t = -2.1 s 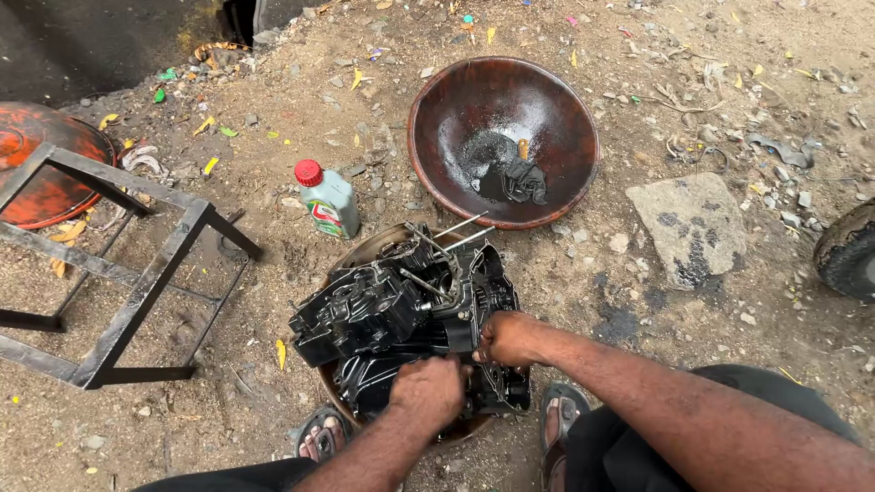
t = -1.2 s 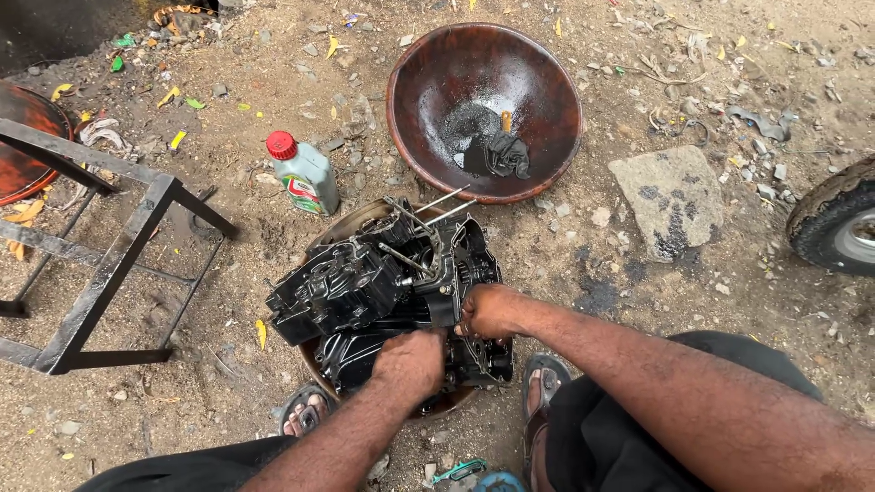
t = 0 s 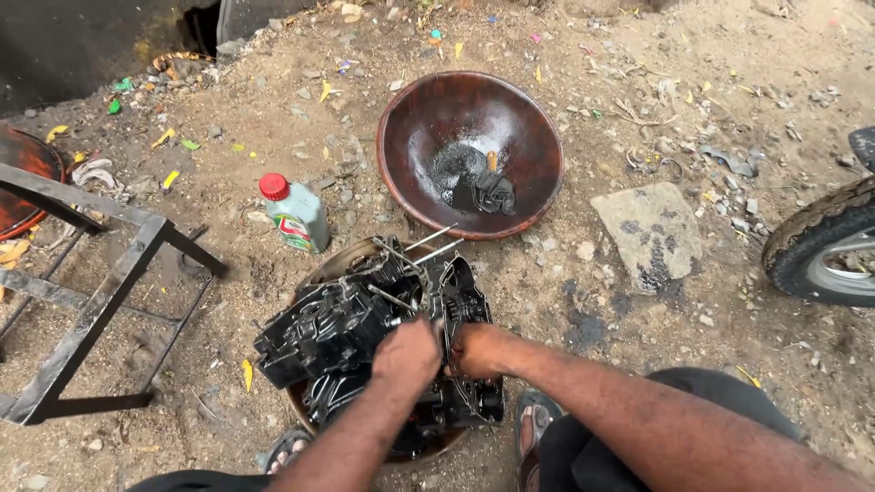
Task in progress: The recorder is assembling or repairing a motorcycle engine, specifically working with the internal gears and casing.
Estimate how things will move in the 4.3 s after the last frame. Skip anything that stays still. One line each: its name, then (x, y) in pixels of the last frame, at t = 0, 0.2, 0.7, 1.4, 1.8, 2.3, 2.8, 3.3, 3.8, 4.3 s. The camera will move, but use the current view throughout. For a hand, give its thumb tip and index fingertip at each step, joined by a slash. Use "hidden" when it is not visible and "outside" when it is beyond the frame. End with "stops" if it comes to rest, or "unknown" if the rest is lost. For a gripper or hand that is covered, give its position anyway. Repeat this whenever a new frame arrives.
left hand: (441, 321)/(427, 335) (442, 324)/(431, 340) (428, 345)/(424, 345) (461, 368)/(412, 351) (458, 390)/(421, 368) (460, 394)/(431, 371) (450, 384)/(425, 364) (454, 380)/(423, 361) (452, 384)/(423, 362) (459, 377)/(429, 357)
right hand: (446, 374)/(462, 374) (448, 372)/(465, 371) (448, 377)/(467, 378) (517, 279)/(514, 275) (518, 270)/(455, 282) (509, 267)/(459, 284) (508, 265)/(457, 276) (511, 262)/(464, 270) (506, 269)/(473, 261) (473, 333)/(458, 284)

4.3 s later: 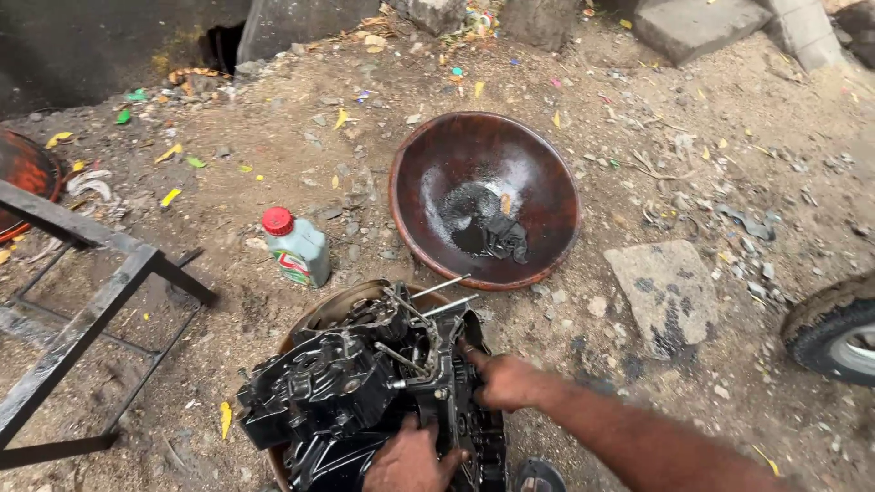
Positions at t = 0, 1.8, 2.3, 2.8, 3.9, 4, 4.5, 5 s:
black Honda motorcycle engine: (379, 402) hidden hidden (488, 396) (391, 385) (389, 382) (397, 388) (397, 381)

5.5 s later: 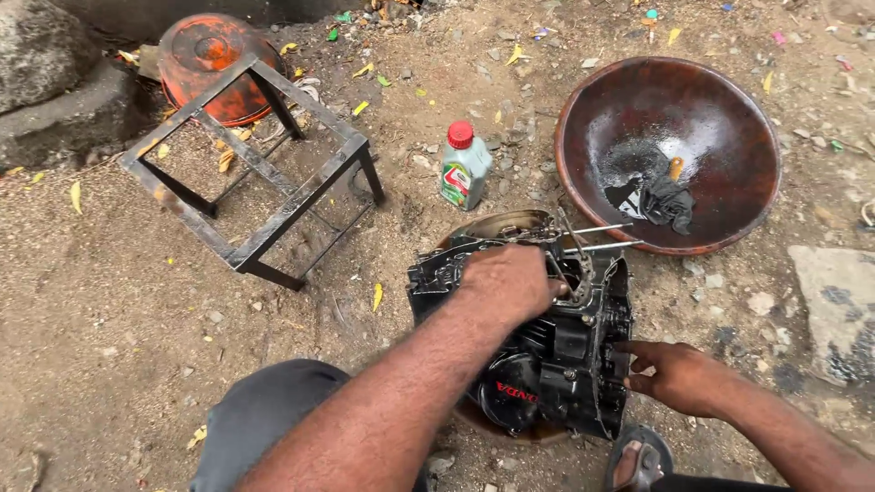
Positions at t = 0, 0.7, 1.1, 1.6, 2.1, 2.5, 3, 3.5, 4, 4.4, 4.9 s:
left hand: (568, 295)/(526, 283) (513, 279)/(508, 270) (514, 281)/(512, 276) (511, 289)/(511, 284) (512, 299)/(513, 291) (515, 305)/(512, 297) (516, 305)/(517, 297) (515, 310)/(513, 300) (514, 306)/(515, 298) (515, 308)/(518, 297) (512, 308)/(510, 300)

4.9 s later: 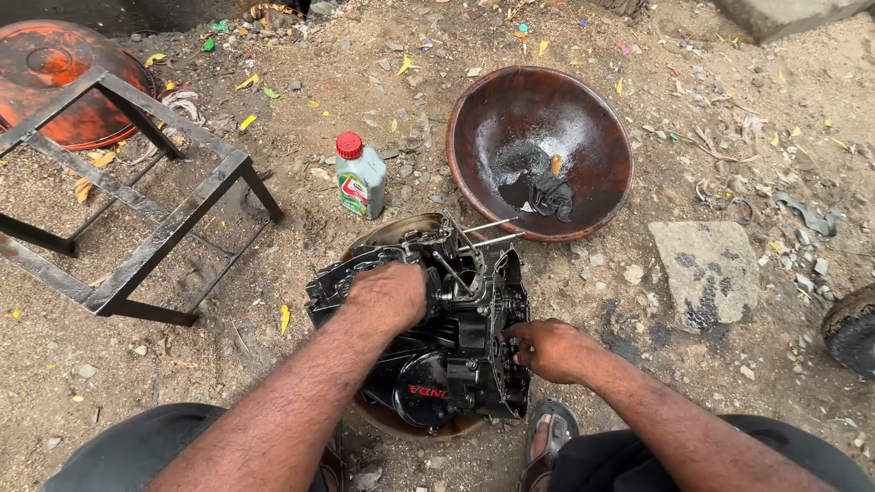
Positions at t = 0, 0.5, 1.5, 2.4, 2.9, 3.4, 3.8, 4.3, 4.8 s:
left hand: (404, 304)/(403, 297) (401, 300)/(400, 295) (410, 300)/(406, 292) (414, 304)/(408, 292) (403, 302)/(403, 297) (407, 304)/(405, 297) (413, 313)/(411, 302) (412, 311)/(410, 300) (419, 315)/(408, 302)
right hand: (517, 357)/(508, 335) (515, 357)/(507, 334) (518, 355)/(509, 333) (524, 355)/(511, 333) (522, 353)/(509, 334) (473, 390)/(468, 362) (464, 385)/(472, 358) (482, 382)/(469, 366) (469, 383)/(467, 365)

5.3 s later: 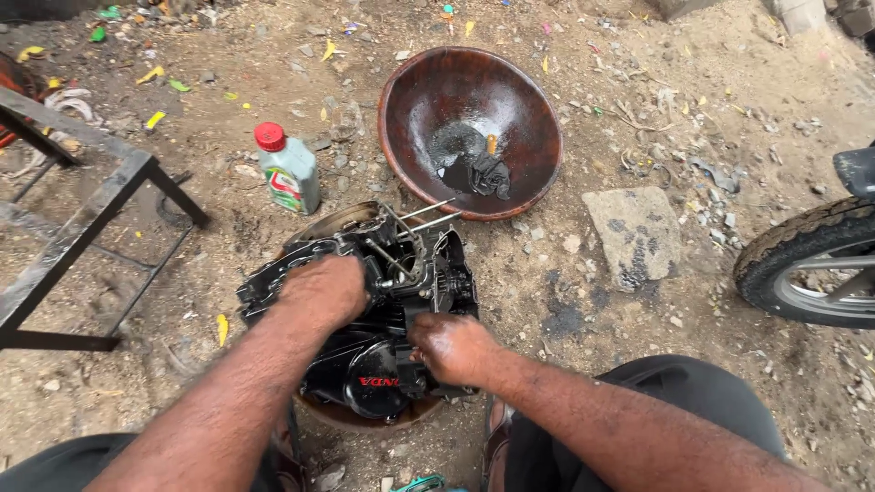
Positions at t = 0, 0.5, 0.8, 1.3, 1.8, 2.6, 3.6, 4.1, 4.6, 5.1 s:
black Honda motorcycle engine: (366, 317) (355, 322) (362, 318) (384, 328) (377, 309) (363, 308) stops
left hand: (352, 297)/(342, 287) (342, 321)/(344, 309) (337, 326)/(344, 304) (315, 312)/(325, 290) (347, 276)/(357, 244) (344, 257)/(340, 240) (343, 261)/(339, 249) (332, 247)/(337, 246) (329, 251)/(331, 242) (349, 245)/(344, 244)
right hand: (414, 360)/(413, 341) (418, 349)/(419, 321) (444, 346)/(443, 318) (470, 305)/(466, 276) (475, 332)/(468, 311) (467, 319)/(463, 303) (471, 321)/(464, 309) (469, 319)/(462, 310) (479, 320)/(468, 308) (475, 325)/(465, 313)

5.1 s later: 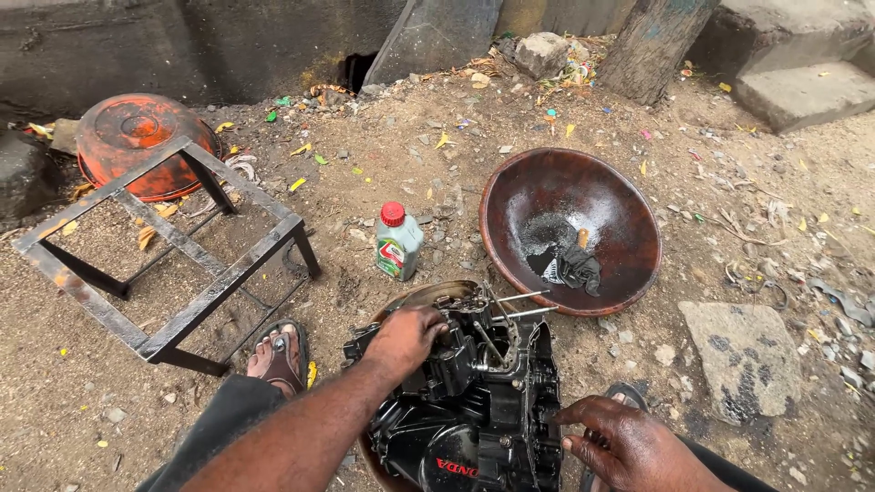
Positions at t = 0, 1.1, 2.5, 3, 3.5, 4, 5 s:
left hand: (446, 331)/(439, 328) (458, 345)/(463, 317) (462, 352)/(471, 323) (435, 302)/(436, 293) (455, 338)/(453, 336) (451, 342)/(447, 307) (425, 298)/(420, 295)

